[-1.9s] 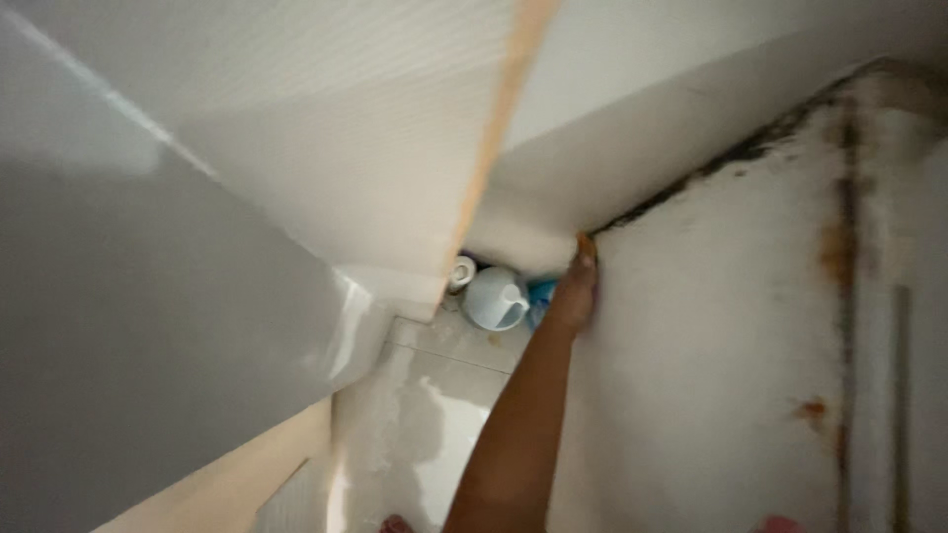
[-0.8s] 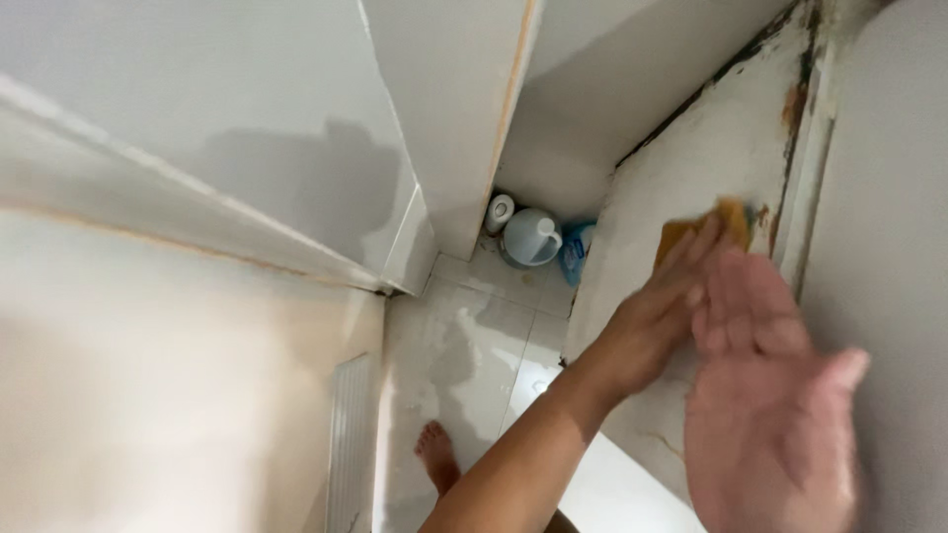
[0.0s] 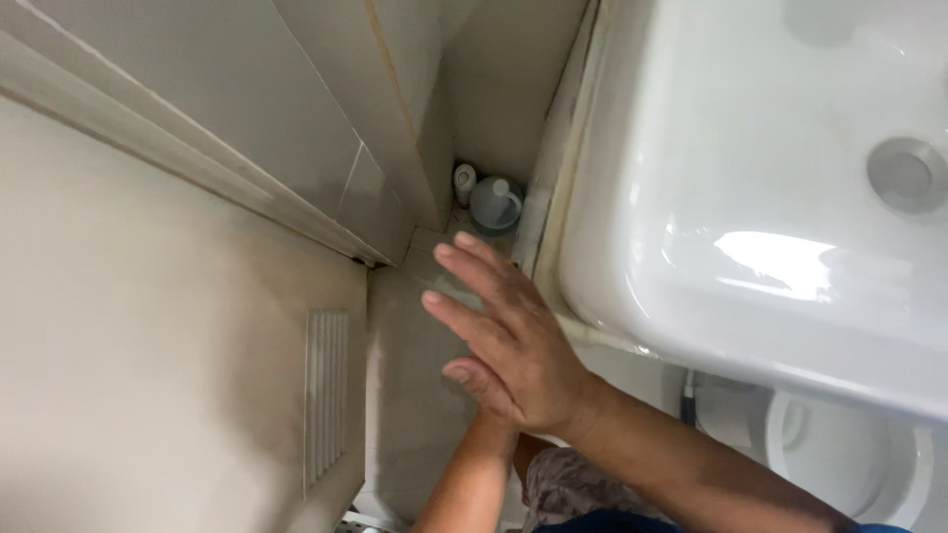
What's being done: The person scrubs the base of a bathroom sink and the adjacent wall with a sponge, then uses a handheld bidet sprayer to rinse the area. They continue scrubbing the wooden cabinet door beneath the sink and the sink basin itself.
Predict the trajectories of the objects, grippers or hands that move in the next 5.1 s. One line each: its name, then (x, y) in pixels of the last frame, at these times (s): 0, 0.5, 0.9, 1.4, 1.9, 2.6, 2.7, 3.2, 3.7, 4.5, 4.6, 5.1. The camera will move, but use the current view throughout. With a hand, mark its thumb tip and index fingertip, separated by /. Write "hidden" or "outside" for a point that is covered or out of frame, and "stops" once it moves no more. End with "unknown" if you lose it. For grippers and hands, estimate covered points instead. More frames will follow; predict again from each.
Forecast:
yellow and green sponge: (528, 234) (518, 307) (665, 340) outside outside outside stops
black bidet sprayer with white hose: hidden hidden hidden (799, 479) (799, 479) hidden hidden hidden hidden hidden hidden (728, 356)
left hand: (499, 325)/(514, 282) (549, 336)/(537, 323) (712, 371)/(701, 363) outside outside outside outside (867, 389)/(854, 377) (721, 356)/(718, 350) (695, 365)/(690, 365) (696, 370)/(689, 369) (733, 369)/(728, 370)
right hand: (443, 364)/(426, 292) (654, 469)/(662, 426) (771, 487)/(785, 444) outside outside outside outside (863, 395)/(848, 379) (789, 371)/(787, 352) (779, 367)/(771, 343) (778, 366)/(770, 346) (777, 389)/(769, 369)

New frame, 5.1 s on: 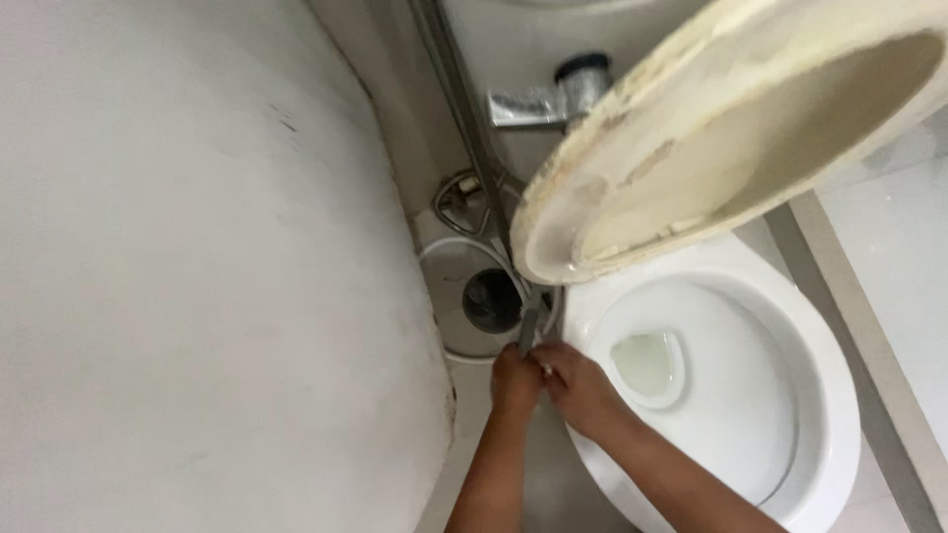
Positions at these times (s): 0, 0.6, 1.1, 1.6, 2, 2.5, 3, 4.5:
black bidet sprayer with white hose: (529, 335) hidden hidden (540, 469) (607, 351) (729, 119) hidden hidden
left hand: (532, 355)/(535, 355) (535, 342)/(537, 343) (554, 361)/(556, 366) (511, 375)/(532, 372) (531, 314)/(566, 301) (680, 341)/(624, 280) unknown
right hand: (554, 376)/(535, 351) (531, 315)/(531, 293) (527, 305)/(517, 289) (579, 425)/(510, 373) (581, 451)/(559, 292) unknown

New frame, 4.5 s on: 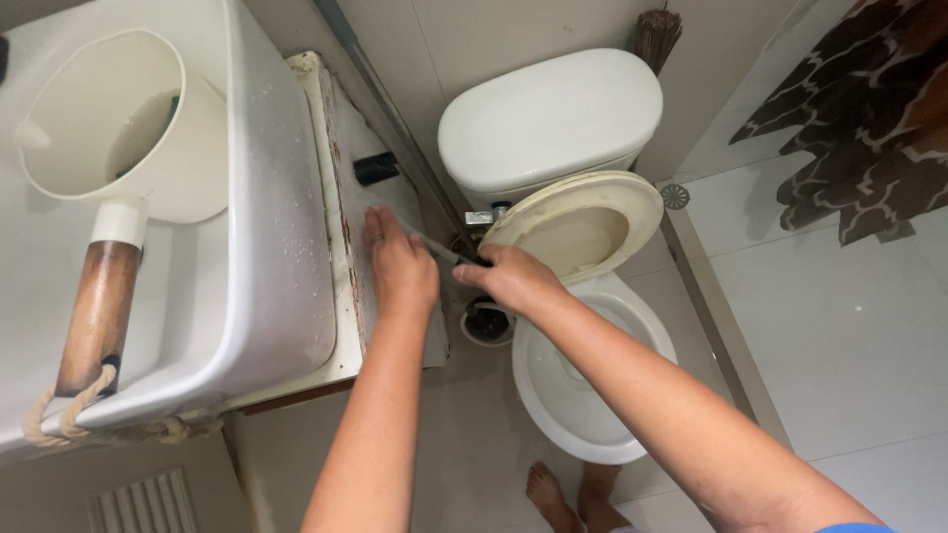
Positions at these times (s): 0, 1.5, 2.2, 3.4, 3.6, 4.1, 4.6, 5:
black bidet sprayer with white hose: (483, 264) (497, 277) (505, 330) (500, 438) (472, 440) (436, 452) (439, 458) (493, 450)
left hand: (414, 238)/(380, 209) (424, 325)/(406, 298) (426, 330)/(406, 291) (337, 376)/(318, 365) (323, 379)/(304, 363) (336, 416)/(320, 396) (348, 418)/(335, 395) (416, 413)/(408, 396)
right hand: (457, 275)/(481, 272) (480, 289)/(500, 289) (493, 347)/(513, 334) (405, 419)/(436, 417) (384, 419)/(412, 420) (343, 435)/(376, 434) (356, 436)/(383, 448) (427, 416)/(451, 439)

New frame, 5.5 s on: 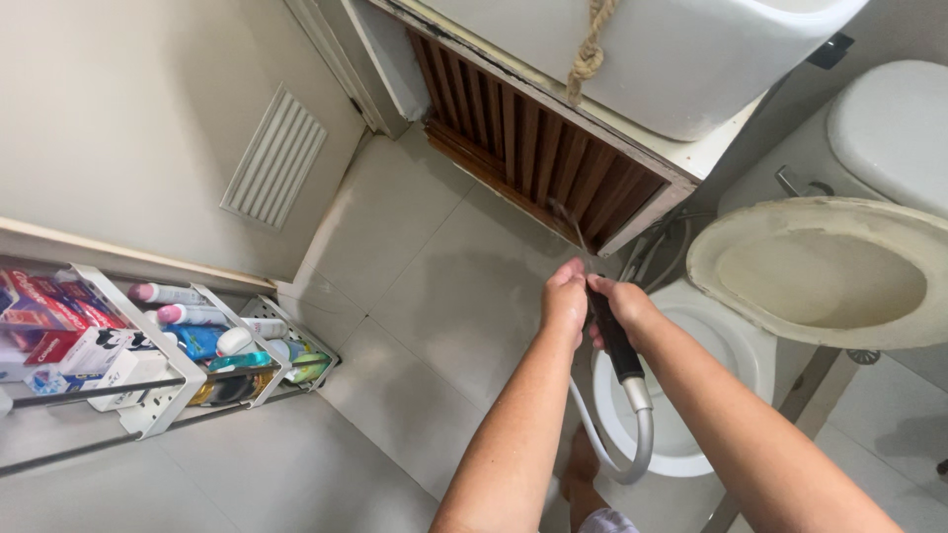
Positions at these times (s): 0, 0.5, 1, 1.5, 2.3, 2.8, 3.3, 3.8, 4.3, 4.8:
black bidet sprayer with white hose: (613, 336) (583, 312) (554, 281) (548, 277) (540, 291) (538, 295) (532, 283) (538, 309) (550, 309) (584, 344)
left hand: (579, 275)/(579, 259) (524, 267)/(525, 251) (475, 210)/(470, 188) (465, 215)/(461, 192) (483, 218)/(479, 194) (474, 226)/(468, 201) (474, 218)/(474, 193) (474, 238)/(471, 214) (516, 239)/(517, 215) (568, 274)/(568, 261)
right hand: (593, 277)/(587, 305) (542, 254)/(548, 286) (497, 207)/(503, 234) (497, 204)/(500, 231) (515, 208)/(515, 236) (508, 216)/(507, 240) (499, 212)/(497, 237) (506, 243)/(507, 272) (543, 234)/(535, 253) (585, 282)/(572, 305)

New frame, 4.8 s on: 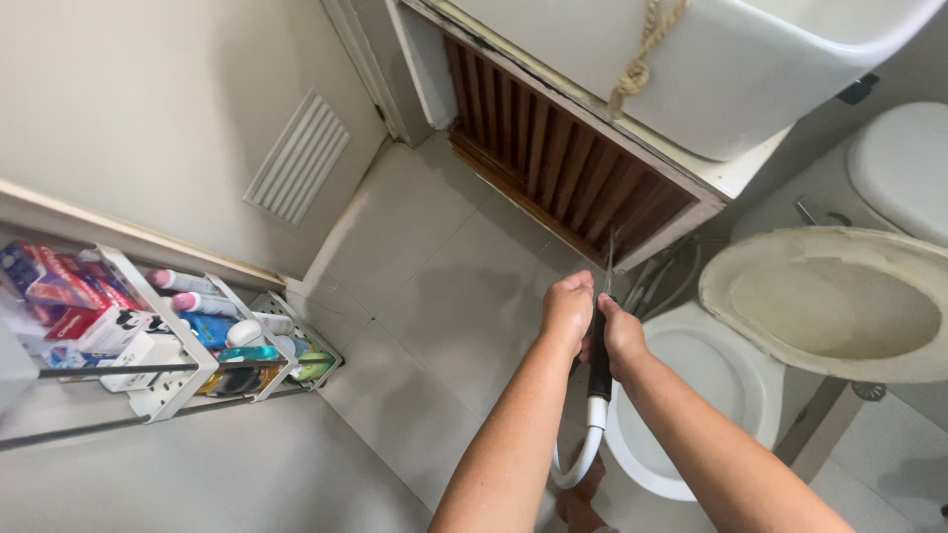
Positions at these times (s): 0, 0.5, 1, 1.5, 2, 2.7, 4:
black bidet sprayer with white hose: (598, 355) (578, 382) (545, 331) (524, 335) (532, 355) (556, 334) (618, 313)
dark toilet plunger: (545, 387) (545, 387) (545, 387) (545, 387) (567, 323) (553, 266) hidden
left hand: (586, 286)/(586, 273) (597, 298)/(585, 319) (555, 324)/(538, 321) (533, 331)/(524, 332) (538, 349)/(533, 358) (570, 301)/(571, 296) (601, 212)/(610, 216)
right hand: (602, 294)/(588, 317) (588, 321)/(569, 332) (564, 301)/(547, 319) (539, 315)/(529, 314) (529, 404)/(527, 396) (603, 303)/(602, 296) (608, 256)/(596, 265)

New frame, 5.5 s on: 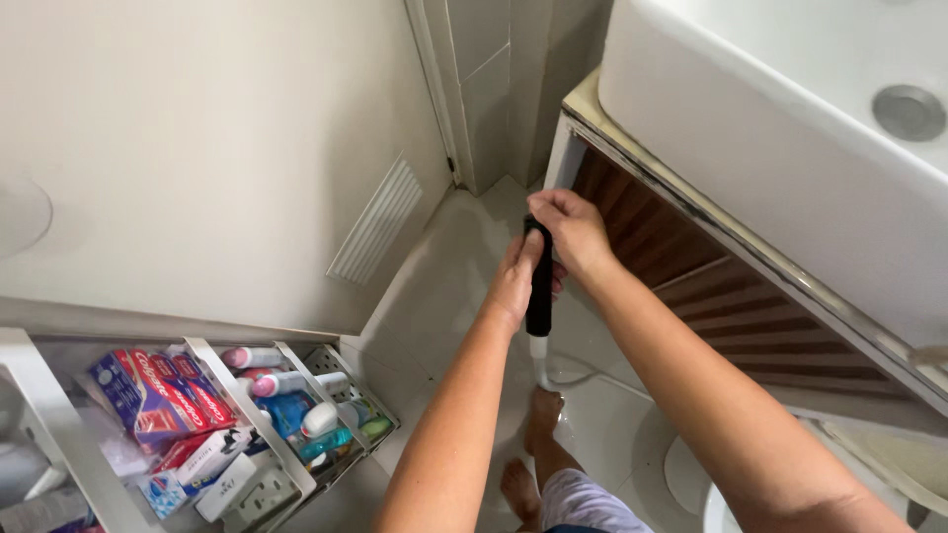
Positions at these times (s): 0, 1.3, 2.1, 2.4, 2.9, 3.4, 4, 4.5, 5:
black bidet sprayer with white hose: (539, 281) (521, 113) (541, 106) (542, 116) (522, 154) (519, 185) (511, 179) (531, 251) (619, 323)
left hand: (535, 230)/(550, 246) (556, 73)/(540, 117) (578, 76)/(551, 111) (570, 87)/(550, 123) (545, 130)/(525, 162) (535, 166)/(521, 190) (534, 150)/(521, 182) (565, 202)/(561, 231) (643, 261)/(651, 282)
right hand: (540, 200)/(532, 204) (559, 77)/(555, 73) (572, 59)/(571, 39) (572, 56)/(569, 37) (572, 58)/(570, 40) (571, 56)/(567, 40) (553, 63)/(543, 44) (585, 210)/(589, 197) (654, 261)/(656, 251)

